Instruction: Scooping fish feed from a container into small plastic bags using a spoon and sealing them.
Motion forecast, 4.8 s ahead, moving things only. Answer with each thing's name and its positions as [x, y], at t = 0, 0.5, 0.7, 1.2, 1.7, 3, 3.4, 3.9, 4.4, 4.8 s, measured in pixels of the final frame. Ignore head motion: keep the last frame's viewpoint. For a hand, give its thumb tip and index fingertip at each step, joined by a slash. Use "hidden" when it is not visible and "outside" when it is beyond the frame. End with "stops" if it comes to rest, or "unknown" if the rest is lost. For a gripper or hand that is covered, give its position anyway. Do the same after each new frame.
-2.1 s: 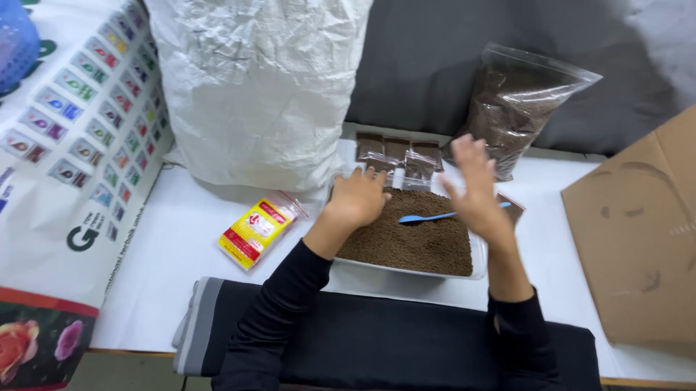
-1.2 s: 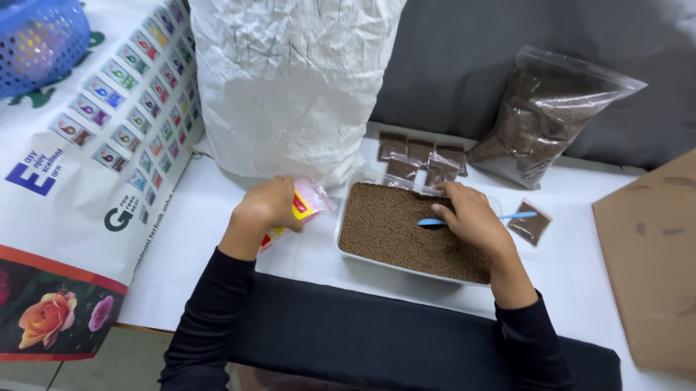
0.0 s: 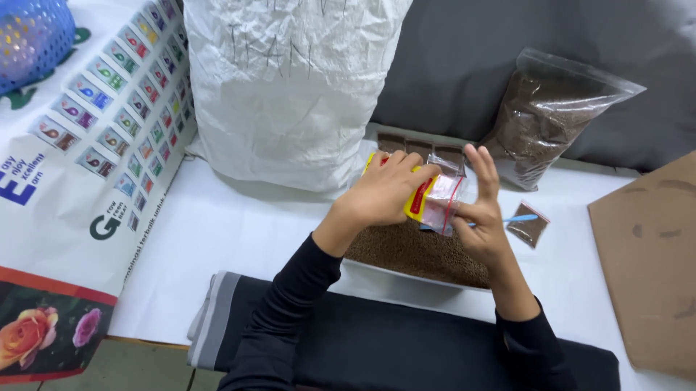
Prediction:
yellow and red pack of zip bags: [415, 193] [411, 195] [409, 195] [401, 189] [287, 227] stops
small clear zip bag: hidden hidden hidden [445, 193] [443, 190] [447, 203] [447, 196] [442, 197] [444, 179] [440, 177]
left hand: [394, 212]/[432, 174] [387, 213]/[425, 176] [389, 215]/[426, 175] [388, 220]/[412, 166] [341, 195]/[328, 136] [441, 194]/[441, 191] [444, 188]/[442, 189] [435, 193]/[434, 193] [435, 171]/[433, 171] [462, 192]/[450, 157]
right hand: [452, 209]/[432, 204] [442, 208]/[418, 201] [452, 204]/[424, 201] [456, 197]/[441, 196] [457, 187]/[460, 189] [452, 192]/[457, 188] [451, 189]/[456, 196] [445, 193]/[446, 203] [438, 198]/[441, 207] [445, 194]/[451, 200]

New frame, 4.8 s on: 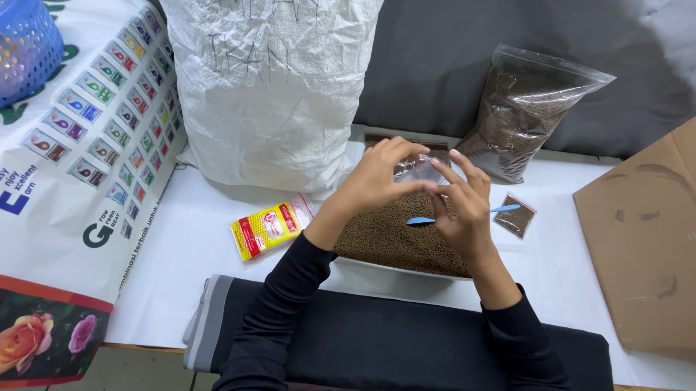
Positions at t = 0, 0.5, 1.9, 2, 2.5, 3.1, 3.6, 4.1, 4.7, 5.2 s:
small clear zip bag: [419, 171] [423, 171] [424, 190] [425, 189] [421, 183] [402, 174] [403, 178] stops
blue plastic spoon: [459, 215] [459, 215] [459, 215] [459, 215] [459, 215] [461, 219] [475, 220] [454, 224] [454, 208] [432, 201]
left hand: [438, 183]/[428, 151] [383, 172]/[385, 170] [431, 209]/[438, 172] [432, 210]/[439, 171] [432, 203]/[432, 162] [413, 191]/[411, 164] [416, 194]/[407, 172] [410, 188]/[404, 171] [411, 192]/[407, 172] [413, 193]/[410, 171]
right hand: [425, 187]/[431, 192] [459, 170]/[459, 185] [431, 190]/[429, 198] [435, 189]/[435, 197] [439, 187]/[438, 194] [472, 220]/[471, 217] [495, 220]/[490, 216] [464, 220]/[462, 216] [464, 203]/[462, 204] [437, 200]/[438, 196]

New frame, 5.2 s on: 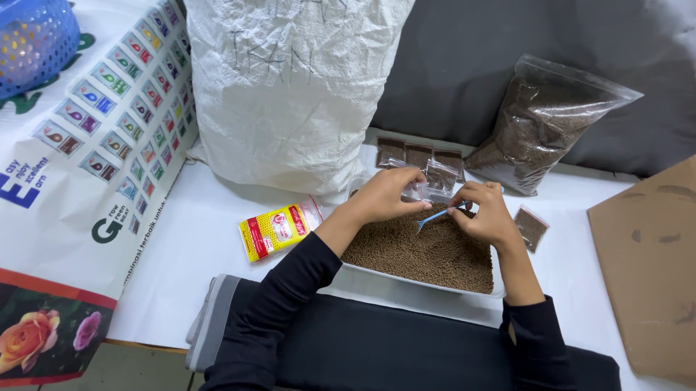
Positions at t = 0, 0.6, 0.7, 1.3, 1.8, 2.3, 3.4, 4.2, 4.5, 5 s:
small clear zip bag: [414, 192] [413, 184] [411, 183] [405, 182] [415, 198] [416, 207] [412, 193] [408, 183] stops
blue plastic spoon: [444, 213] [443, 210] [442, 208] [456, 200] [458, 193] [440, 198] [454, 191] [462, 178] [460, 179] [459, 186]
left hand: [428, 205]/[425, 182] [428, 200]/[424, 178] [425, 196]/[418, 178] [419, 195]/[411, 177] [425, 221]/[424, 182] [427, 237]/[427, 191] [417, 214]/[421, 187] [417, 202]/[415, 157] stops
right hand: [449, 212]/[450, 208] [450, 208]/[455, 204] [450, 207]/[453, 203] [465, 198]/[468, 194] [470, 191]/[473, 189] [450, 201]/[442, 199] [485, 185]/[476, 181] [506, 178]/[495, 174] [508, 175]/[499, 164] [501, 180]/[493, 172]

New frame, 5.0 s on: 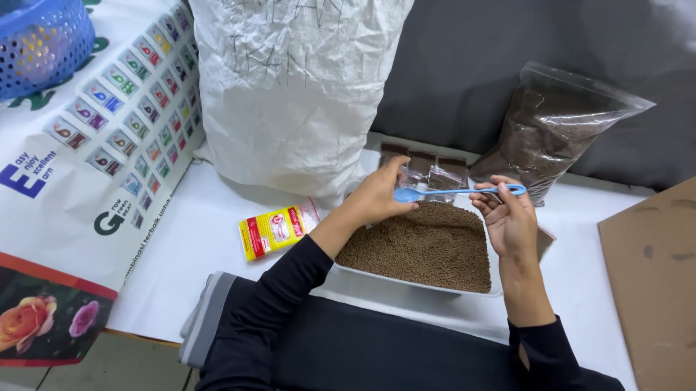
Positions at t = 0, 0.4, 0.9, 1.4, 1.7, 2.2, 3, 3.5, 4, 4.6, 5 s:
small clear zip bag: [403, 185] [405, 186] [403, 177] [403, 178] [401, 178] [406, 178] [412, 192] [411, 198] [412, 204] [416, 204] [409, 202]
blue plastic spoon: [460, 191] [467, 184] [504, 217] [485, 212] [481, 211] [484, 210] [490, 208] [478, 211] [493, 209] [481, 198] [459, 201]
left hand: [414, 206]/[409, 159] [419, 199]/[405, 169] [405, 193]/[407, 154] [412, 194]/[406, 169] [411, 191]/[408, 168] [414, 195]/[411, 169] [415, 215]/[414, 177] [414, 219]/[418, 183] [408, 225]/[417, 191] [415, 228]/[419, 195] [420, 225]/[421, 199]
right hand: [504, 186]/[496, 178] [513, 185]/[511, 181] [564, 195]/[547, 195] [521, 184]/[513, 182] [517, 186]/[509, 184] [527, 184]/[519, 182] [529, 184]/[520, 183] [508, 188]/[515, 180] [538, 192]/[545, 188] [518, 183]/[527, 182] [496, 189]/[499, 186]

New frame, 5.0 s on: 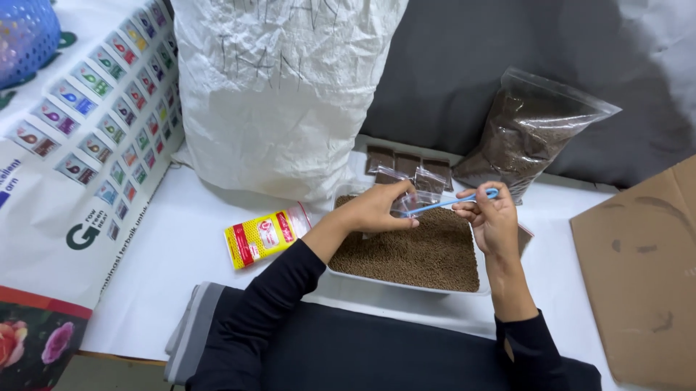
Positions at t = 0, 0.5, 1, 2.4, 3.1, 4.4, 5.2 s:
small clear zip bag: [403, 204] [402, 198] [402, 194] [402, 200] [403, 201] [385, 189] [401, 195]
blue plastic spoon: [448, 202] [481, 200] [480, 207] [482, 204] [461, 194] [452, 213] [458, 210]
left hand: [415, 227]/[415, 201] [413, 214]/[411, 190] [408, 213]/[406, 185] [406, 218]/[408, 188] [410, 221]/[411, 189] [404, 172]/[407, 167] [409, 210]/[406, 190]
right hand: [483, 189]/[486, 186] [541, 195]/[545, 197] [537, 193]/[539, 188] [542, 199]/[543, 195] [505, 186]/[509, 180] [484, 191]/[492, 174] [494, 189]/[496, 180]

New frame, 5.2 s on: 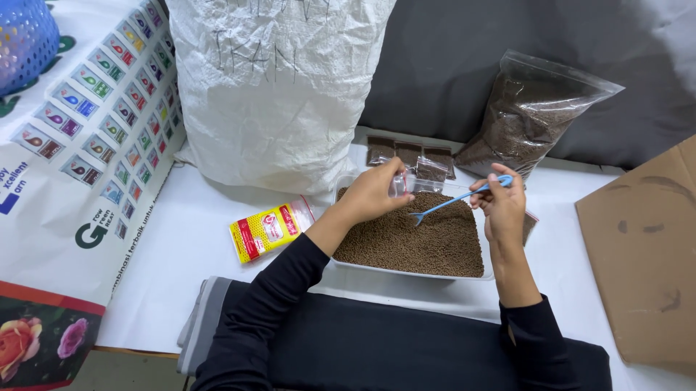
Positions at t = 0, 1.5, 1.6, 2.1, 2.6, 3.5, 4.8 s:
blue plastic spoon: [459, 198] [483, 195] [481, 203] [444, 211] [459, 206] [461, 181] [471, 196]
right hand: [494, 175]/[496, 166] [541, 176]/[542, 178] [534, 176]/[536, 176] [465, 183]/[465, 170] [512, 177]/[504, 173] [522, 172]/[507, 169] [520, 174]/[509, 173]

